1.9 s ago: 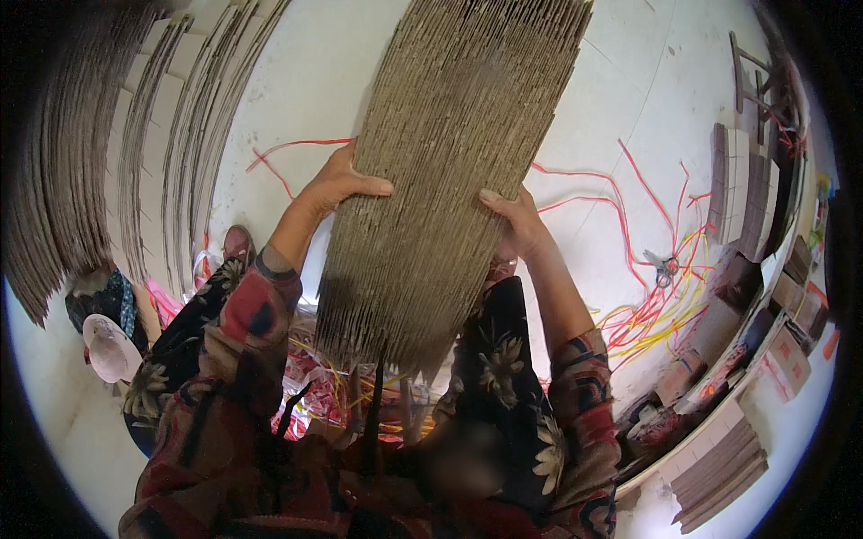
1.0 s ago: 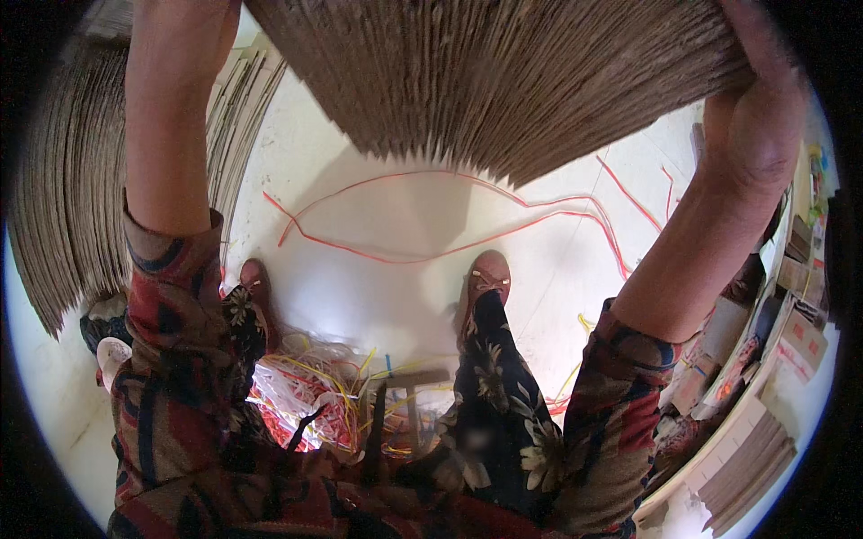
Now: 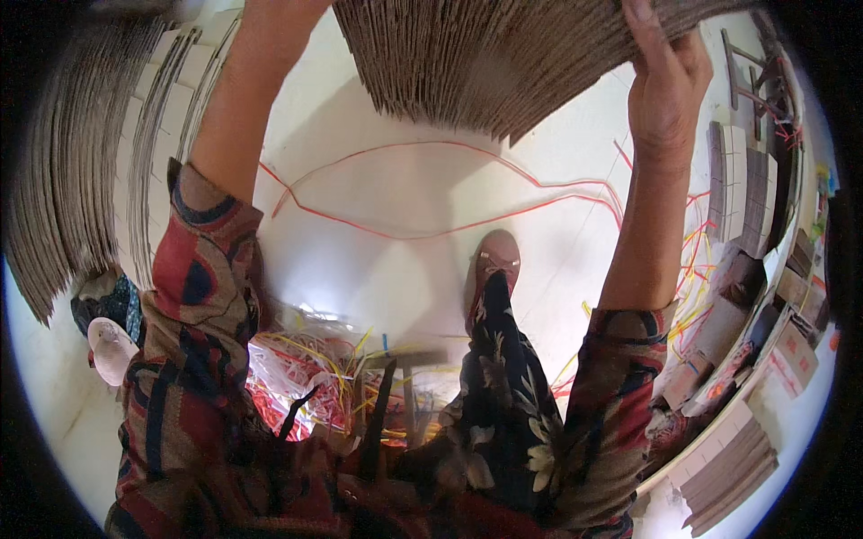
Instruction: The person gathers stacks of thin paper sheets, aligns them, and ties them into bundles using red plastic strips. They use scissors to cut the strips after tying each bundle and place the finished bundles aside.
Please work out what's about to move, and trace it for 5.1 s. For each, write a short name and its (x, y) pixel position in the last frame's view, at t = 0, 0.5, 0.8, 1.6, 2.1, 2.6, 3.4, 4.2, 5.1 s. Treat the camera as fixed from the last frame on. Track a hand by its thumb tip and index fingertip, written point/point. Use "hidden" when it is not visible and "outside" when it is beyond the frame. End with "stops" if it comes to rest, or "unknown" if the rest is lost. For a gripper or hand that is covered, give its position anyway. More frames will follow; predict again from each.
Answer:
thick stack of brown cardboard sheets: (485, 54) (459, 190) (443, 203) (447, 181) (452, 169) (447, 169) (448, 173) (442, 175) (429, 172)
left hand: outside (387, 113)/(381, 48) (419, 185)/(403, 129) (398, 228)/(372, 167) (393, 233)/(367, 172) stops
right hand: (649, 13)/outside (595, 123)/(595, 95) (506, 177)/(506, 164) (416, 212)/(428, 148) (579, 65)/(598, 66) (581, 63)/(591, 51) (561, 52)/(562, 39) (536, 43)/(557, 43) (525, 38)/(537, 29)

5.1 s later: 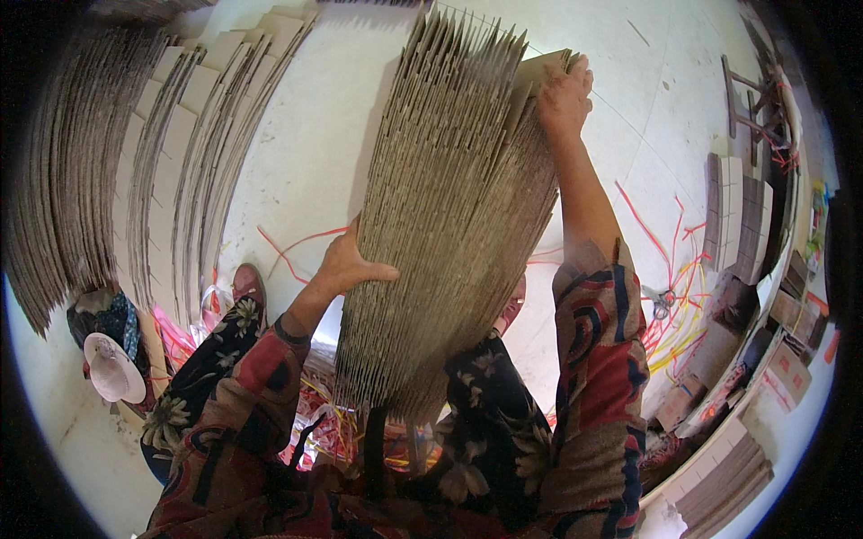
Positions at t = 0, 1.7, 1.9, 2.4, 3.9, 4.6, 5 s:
thick stack of brown cardboard sheets: (445, 216) (455, 213) (453, 212) (455, 205) (444, 213) (428, 212) (419, 219)
left hand: (403, 273)/(385, 210) (400, 272)/(385, 210) (398, 274)/(384, 210) (401, 275)/(381, 207) (403, 276)/(375, 217) (196, 194)/(182, 162) (195, 189)/(182, 152)
right hand: (548, 80)/(561, 69) (533, 74)/(507, 47) (525, 68)/(487, 39) (521, 67)/(490, 44) (375, 201)/(355, 141) (385, 250)/(385, 208) (387, 252)/(386, 211)

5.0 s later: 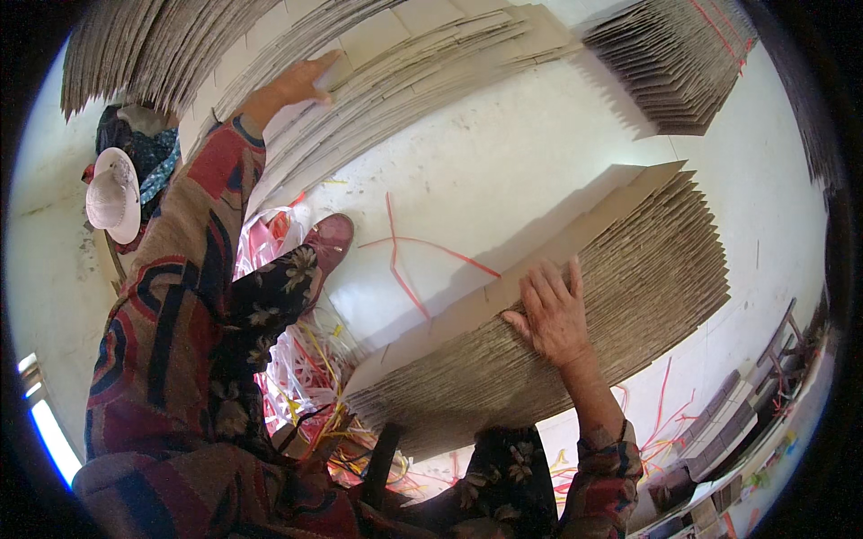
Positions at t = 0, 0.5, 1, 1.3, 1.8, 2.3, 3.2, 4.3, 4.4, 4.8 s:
thick stack of brown cardboard sheets: (553, 310) (548, 306) (547, 308) (553, 312) (581, 320) (579, 322) (580, 324) (574, 318) (571, 321) (550, 320)
thin batch of brown cardboard sheets: (344, 70) (336, 67) (334, 62) (296, 45) (538, 210) (533, 247) (528, 271) (524, 273) (519, 278) hidden
left hand: (324, 99)/(338, 52) (335, 88)/(340, 48) (323, 79)/(351, 37) (288, 30)/outside (536, 162)/(629, 78) (515, 251)/(556, 204) (500, 296)/(552, 240) (505, 300)/(520, 266) (508, 303)/(518, 273) (446, 254)/(448, 232)
right hand: (507, 316)/(528, 280) (506, 313)/(525, 273) (506, 312)/(527, 277) (507, 314)/(529, 281) (505, 309)/(525, 284) (503, 312)/(521, 284) (509, 310)/(526, 292) (519, 307)/(532, 283) (516, 312)/(533, 280) (482, 330)/(504, 292)

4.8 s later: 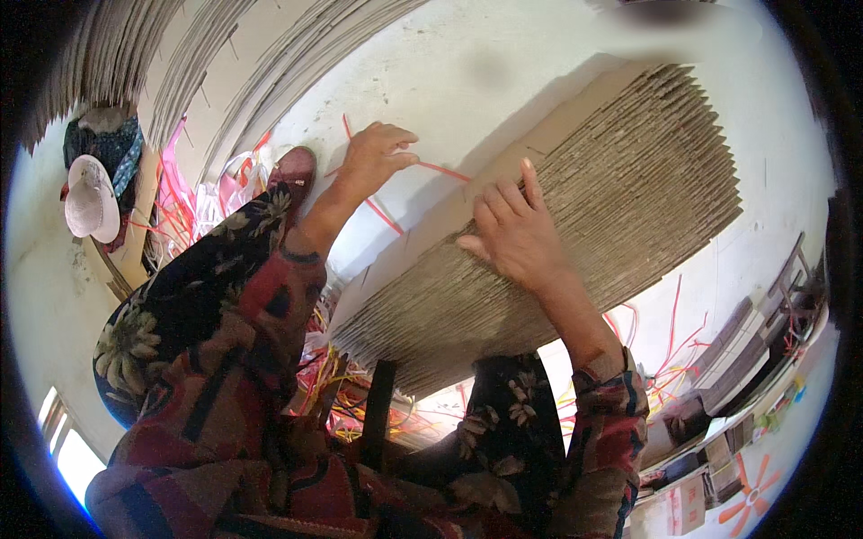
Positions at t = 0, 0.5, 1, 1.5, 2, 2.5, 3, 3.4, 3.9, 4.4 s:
thick stack of brown cardboard sheets: (539, 229) (544, 226) (545, 223) (564, 231) (572, 224) (538, 242) (554, 253) stops
long red plastic strip: (445, 171) (476, 142) (532, 95) (617, 103) (704, 359) (710, 375) (689, 358) (686, 357) (690, 381) (676, 366)
left hand: (417, 169)/(417, 145) (456, 133)/(460, 128) (519, 58)/(533, 64) (576, 104)/(574, 110) (690, 358)/(690, 345) (656, 306)/(657, 299) (643, 281)/(643, 276) (644, 275)/(641, 271) stops
right hand: (463, 246)/(484, 201) (470, 243)/(492, 206) (462, 241)/(482, 209) (463, 235)/(483, 213) (470, 234)/(470, 197) (583, 302)/(600, 295) (568, 282)/(574, 282) (603, 254)/(598, 254) (591, 286)/(593, 290) (582, 298)/(580, 298)

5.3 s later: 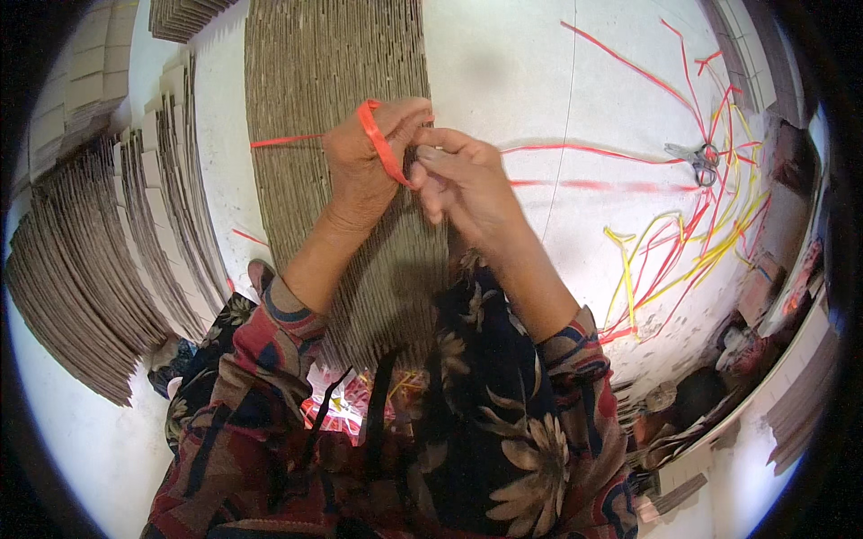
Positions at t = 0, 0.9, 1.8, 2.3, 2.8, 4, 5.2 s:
long red plastic strip: (384, 148) (413, 116) (423, 122) (413, 120) (408, 128) (402, 129) (410, 121)
left hand: (415, 118)/(419, 99) (393, 105)/(397, 109) (379, 100)/(375, 127) (376, 91)/(360, 119) (375, 97)/(357, 126) (377, 77)/(368, 108) (384, 90)/(401, 87)
right hand: (432, 151)/(415, 157) (415, 140)/(401, 118) (471, 103)/(465, 122) (454, 67)/(470, 95) (445, 138)/(438, 142) (425, 81)/(440, 115) (415, 123)/(414, 117)

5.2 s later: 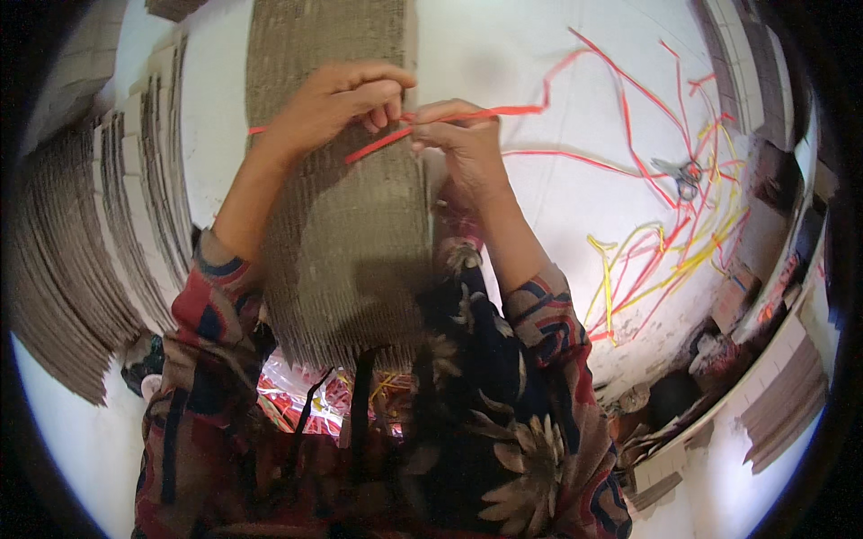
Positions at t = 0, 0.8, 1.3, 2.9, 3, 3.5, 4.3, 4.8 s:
thick stack of brown cardboard sheets: (344, 175) (344, 175) (344, 175) (326, 144) (321, 149) (338, 139) (336, 164) (336, 164)
long red plastic strip: (411, 121) (416, 103) (419, 116) (407, 30) stops
long red plastic strip: (546, 152) (546, 152) (546, 152) (281, 189) (274, 193) (330, 132) (419, 169) (446, 172)
left hand: (397, 88)/(411, 87) (405, 106)/(408, 110) (374, 106)/(376, 79) (267, 182)/(274, 188) (257, 180)/(264, 185) (267, 186)/(281, 176) (379, 177)/(389, 165) (403, 166)/(401, 157)
right hand: (420, 125)/(419, 118) (421, 104)/(425, 106) (473, 106)/(457, 121) (312, 253)/(296, 229) (312, 256)/(295, 232) (299, 252)/(287, 234) (417, 224)/(422, 174) (486, 175)/(481, 156)

